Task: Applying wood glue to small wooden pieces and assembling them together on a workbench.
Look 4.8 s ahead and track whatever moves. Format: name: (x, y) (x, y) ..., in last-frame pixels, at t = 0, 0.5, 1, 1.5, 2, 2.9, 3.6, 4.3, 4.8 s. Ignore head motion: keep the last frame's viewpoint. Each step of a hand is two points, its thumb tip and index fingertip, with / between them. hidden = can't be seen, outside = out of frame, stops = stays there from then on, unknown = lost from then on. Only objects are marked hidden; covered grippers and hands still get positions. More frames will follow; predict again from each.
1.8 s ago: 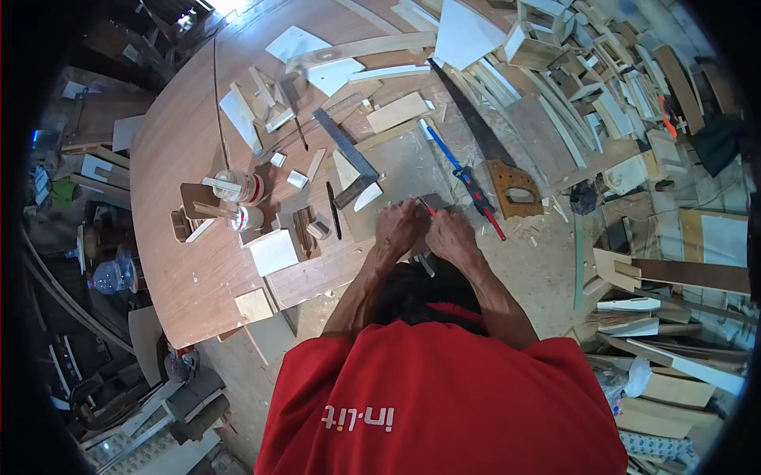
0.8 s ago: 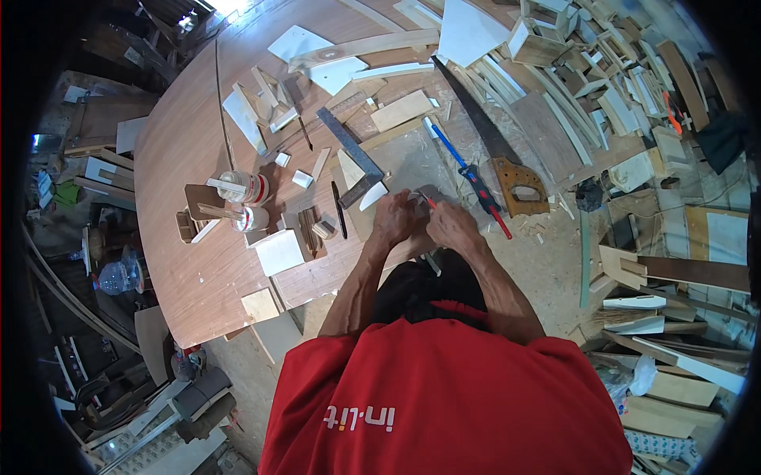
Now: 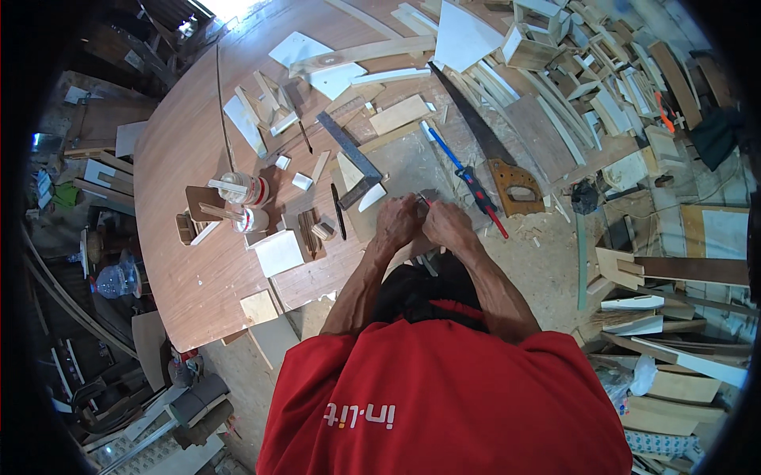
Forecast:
red utility knife: (430, 205) (431, 213) (429, 215) (436, 219) (428, 212) (448, 222) (445, 216) (441, 219) (430, 218)
small curved wooden piece: (420, 201) (414, 203) (411, 204) (408, 209) (415, 208) (419, 212) (419, 216) (403, 204) (404, 202)
left hand: (419, 210)/(413, 208) (412, 214)/(407, 211) (415, 215)/(406, 211) (404, 217)/(406, 210) (415, 220)/(414, 209) (413, 226)/(414, 211) (418, 219)/(421, 220) (406, 208)/(405, 203) (401, 206)/(400, 201)
right hand: (431, 215)/(437, 222) (432, 223)/(438, 229) (427, 231)/(435, 234) (430, 227)/(438, 227) (429, 219)/(437, 218) (432, 222)/(436, 233) (429, 220)/(433, 226) (435, 224)/(439, 223) (424, 230)/(431, 226)

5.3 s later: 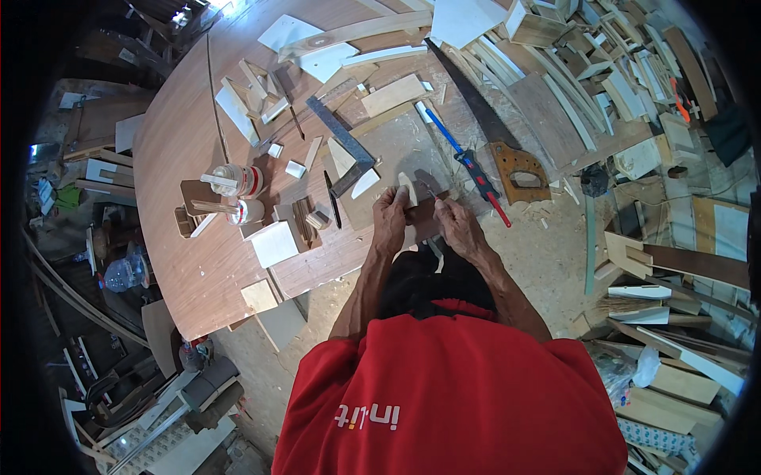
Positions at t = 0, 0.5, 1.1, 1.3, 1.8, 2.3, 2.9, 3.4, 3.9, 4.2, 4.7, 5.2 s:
red utility knife: (438, 203) (440, 210) (433, 208) (429, 206) (425, 205) (428, 211) (444, 193) (436, 199) (430, 198) (459, 180) (428, 197) (447, 183)
left hand: (405, 189)/(408, 196) (410, 204)/(410, 189) (400, 197)/(392, 189) (399, 200)/(394, 191) (400, 201)/(398, 192) (398, 203)/(398, 193) (408, 204)/(404, 190) (394, 178)/(405, 186) (392, 172)/(406, 183) (400, 179)/(411, 192) (388, 176)/(401, 186) (382, 178)/(397, 191)
right hand: (441, 201)/(438, 217) (435, 215)/(439, 215) (428, 214)/(436, 215) (427, 216)/(436, 216) (425, 214)/(435, 214) (429, 217)/(437, 218) (429, 194)/(430, 207) (433, 194)/(430, 206) (415, 201)/(433, 203) (441, 176)/(453, 184) (406, 202)/(429, 201) (430, 183)/(441, 193)

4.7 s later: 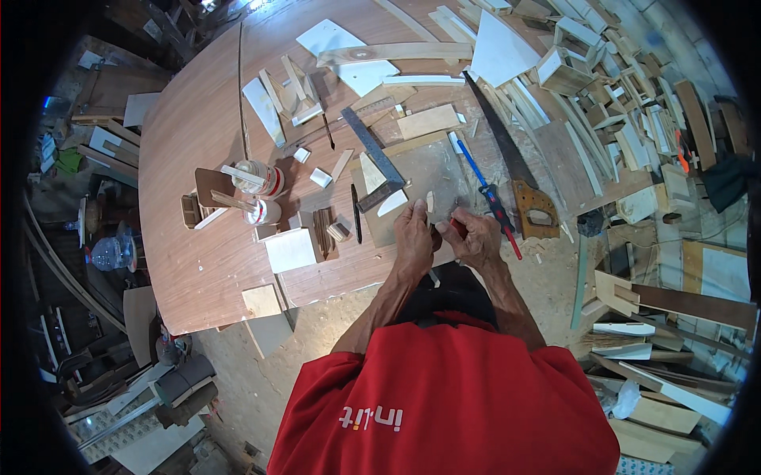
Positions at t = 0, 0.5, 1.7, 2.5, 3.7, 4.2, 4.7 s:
red utility knife: (457, 224) (476, 214) (452, 218) (454, 213) (455, 211) (467, 207) (464, 209)
small curved wooden piece: (429, 207) (432, 211) (428, 202) (421, 204) (427, 205) (417, 198) (419, 190)
left hand: (419, 199)/(430, 211) (420, 200)/(431, 216) (414, 193)/(426, 212) (409, 193)/(421, 211) (413, 197)/(428, 211) (412, 192)/(419, 199) (418, 189)/(420, 193)
right hand: (437, 226)/(456, 228) (462, 212)/(468, 222) (432, 222)/(450, 221) (434, 217)/(450, 218) (434, 214)/(448, 215) (470, 186)/(455, 210) (438, 207)/(435, 214)

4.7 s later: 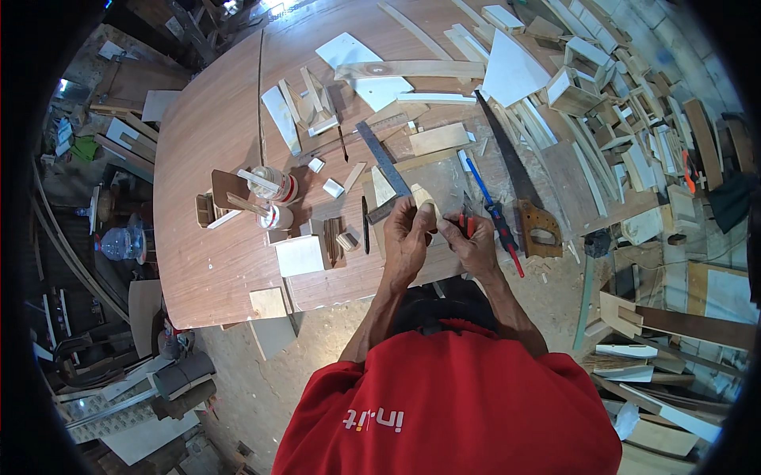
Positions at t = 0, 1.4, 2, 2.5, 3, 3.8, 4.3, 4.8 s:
red utility knife: (468, 226) (475, 229) (451, 243) (448, 240) (450, 241) (454, 244) (470, 243) (479, 243)
small curved wooden piece: (426, 205) (430, 217) (431, 230) (435, 231) (437, 231) (437, 230) (444, 229) (447, 231)
left hand: (425, 204)/(427, 209) (430, 218)/(428, 218) (427, 236)/(426, 230) (431, 238)/(430, 231) (435, 236)/(432, 233) (434, 234)/(430, 230) (446, 244)/(436, 220) (438, 235)/(423, 218)
right hand: (443, 223)/(441, 229) (467, 228)/(466, 233) (449, 250)/(457, 251) (448, 247)/(455, 247) (448, 247)/(455, 249) (449, 251)/(455, 253) (454, 237)/(454, 242) (465, 230)/(464, 227)

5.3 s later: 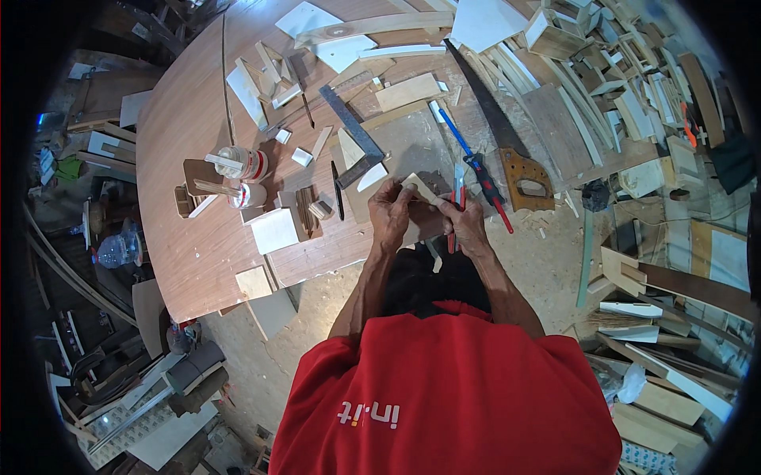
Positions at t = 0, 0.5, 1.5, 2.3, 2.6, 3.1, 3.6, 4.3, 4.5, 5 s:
red utility knife: (459, 204) (457, 201) (435, 201) (435, 193) (433, 196) (434, 196) (435, 196) (433, 197) (432, 200) (432, 193)
small curved wooden piece: (421, 190) (425, 193) (416, 186) (411, 179) (413, 180) (415, 182) (416, 181) (416, 182) (409, 175) (410, 177)

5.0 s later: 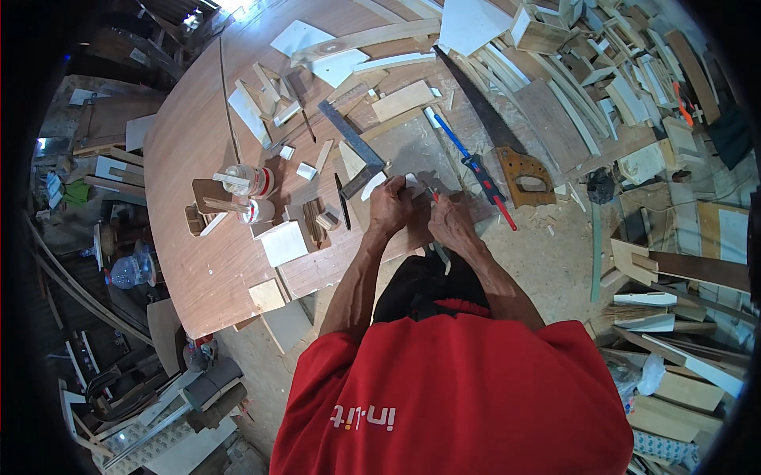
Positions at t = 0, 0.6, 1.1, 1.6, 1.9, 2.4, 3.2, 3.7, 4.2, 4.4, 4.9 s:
left hand: (409, 191)/(405, 191) (413, 195)/(410, 192) (417, 194)/(411, 191) (421, 200)/(414, 191) (422, 200)/(412, 192) (417, 193)/(409, 193) (425, 199)/(411, 196) (414, 188)/(407, 188) stops
right hand: (435, 209)/(442, 207) (437, 212)/(443, 209) (435, 213)/(444, 212) (441, 219)/(447, 223) (436, 209)/(442, 216) (439, 217)/(447, 219) (436, 213)/(446, 215) (433, 212)/(440, 209) (435, 211)/(442, 212) stops

